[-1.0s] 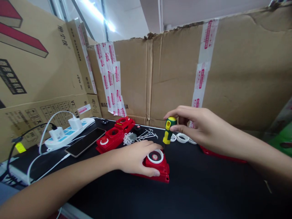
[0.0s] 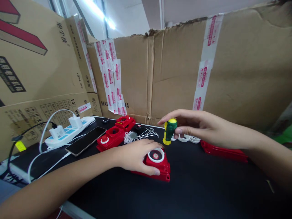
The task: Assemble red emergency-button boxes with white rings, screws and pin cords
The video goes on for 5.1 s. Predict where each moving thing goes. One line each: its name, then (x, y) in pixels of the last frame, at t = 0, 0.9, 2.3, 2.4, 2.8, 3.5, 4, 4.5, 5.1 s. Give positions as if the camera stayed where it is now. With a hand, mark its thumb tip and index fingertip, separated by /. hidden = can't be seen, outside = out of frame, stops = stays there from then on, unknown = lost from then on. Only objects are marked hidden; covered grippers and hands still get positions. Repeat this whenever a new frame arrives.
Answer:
green and yellow screwdriver: (169, 134) (169, 131) (185, 116) (182, 119) (177, 126) (173, 135) (175, 129) (182, 137) (171, 158)
left hand: (161, 177)/(164, 152) (164, 177)/(165, 151) (161, 176)/(166, 152) (161, 176)/(166, 152) (161, 176)/(166, 152) (161, 175)/(166, 151) (160, 176)/(166, 151) (161, 174)/(165, 150) (156, 166)/(160, 151)
right hand: (175, 131)/(162, 123) (169, 126)/(166, 120) (179, 112)/(175, 104) unknown

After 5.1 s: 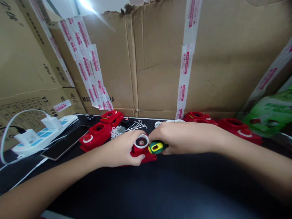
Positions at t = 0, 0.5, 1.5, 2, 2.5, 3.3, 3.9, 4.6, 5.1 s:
green and yellow screwdriver: (156, 147) (164, 146) (156, 139) (153, 137) (152, 138) (161, 117) (155, 126) (153, 130) (155, 127)
small silver screw: hidden (163, 158) hidden hidden hidden hidden (152, 149) stops
left hand: (143, 157)/(147, 142) (143, 157)/(147, 140) (143, 156)/(146, 140) (143, 157)/(147, 140) (143, 157)/(147, 141) (143, 156)/(147, 138) (143, 155)/(150, 136) (143, 155)/(148, 138) (143, 155)/(148, 137)
right hand: (162, 152)/(153, 150) (169, 155)/(164, 149) (157, 151)/(159, 145) (152, 156)/(160, 147) (151, 158)/(159, 147) (149, 114)/(165, 117) (145, 124)/(158, 125) (156, 131)/(143, 123) (149, 132)/(158, 124)

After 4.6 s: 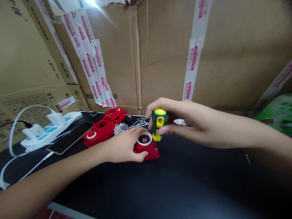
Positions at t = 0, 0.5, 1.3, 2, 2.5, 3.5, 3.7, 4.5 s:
right hand: (162, 129)/(147, 120) (153, 129)/(163, 122) (166, 123)/(149, 114) (169, 128)/(144, 113) (159, 121)/(149, 112) (166, 118)/(147, 115) (165, 119)/(148, 116) (159, 119)/(161, 118)

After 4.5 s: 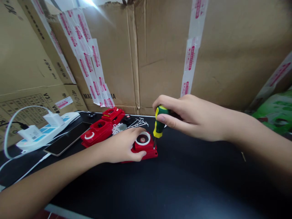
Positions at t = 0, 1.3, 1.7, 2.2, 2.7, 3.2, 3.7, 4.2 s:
right hand: (157, 119)/(159, 118) (158, 118)/(165, 121) (159, 120)/(160, 121) (159, 120)/(155, 113) (160, 125)/(158, 116) (164, 119)/(154, 114) stops

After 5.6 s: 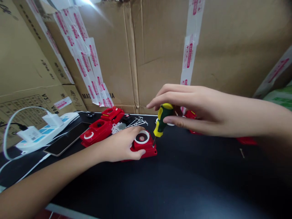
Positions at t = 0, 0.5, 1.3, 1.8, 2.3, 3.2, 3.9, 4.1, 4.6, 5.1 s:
right hand: (167, 122)/(149, 114) (163, 123)/(152, 112) (160, 122)/(156, 114) (168, 121)/(157, 115) (163, 122)/(155, 112) (169, 118)/(156, 117) (167, 118)/(155, 112) (158, 118)/(155, 112) (165, 121)/(153, 116) (154, 118)/(153, 111)

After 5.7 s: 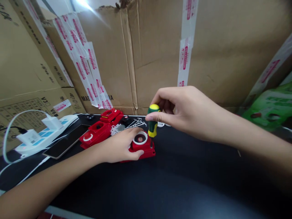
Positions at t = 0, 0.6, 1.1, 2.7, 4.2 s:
green and yellow screwdriver: (153, 123) (152, 119) (148, 129) hidden (182, 146)
red button box with white ring: (141, 147) (141, 148) (140, 154) (152, 155) (151, 155)
small silver screw: (151, 147) (151, 147) (146, 160) hidden hidden
left hand: (143, 152)/(146, 135) (143, 153)/(146, 134) (142, 163)/(147, 140) (153, 173)/(157, 144) (145, 167)/(149, 139)
right hand: (147, 117)/(155, 112) (148, 113)/(151, 110) (154, 126)/(143, 119) unknown

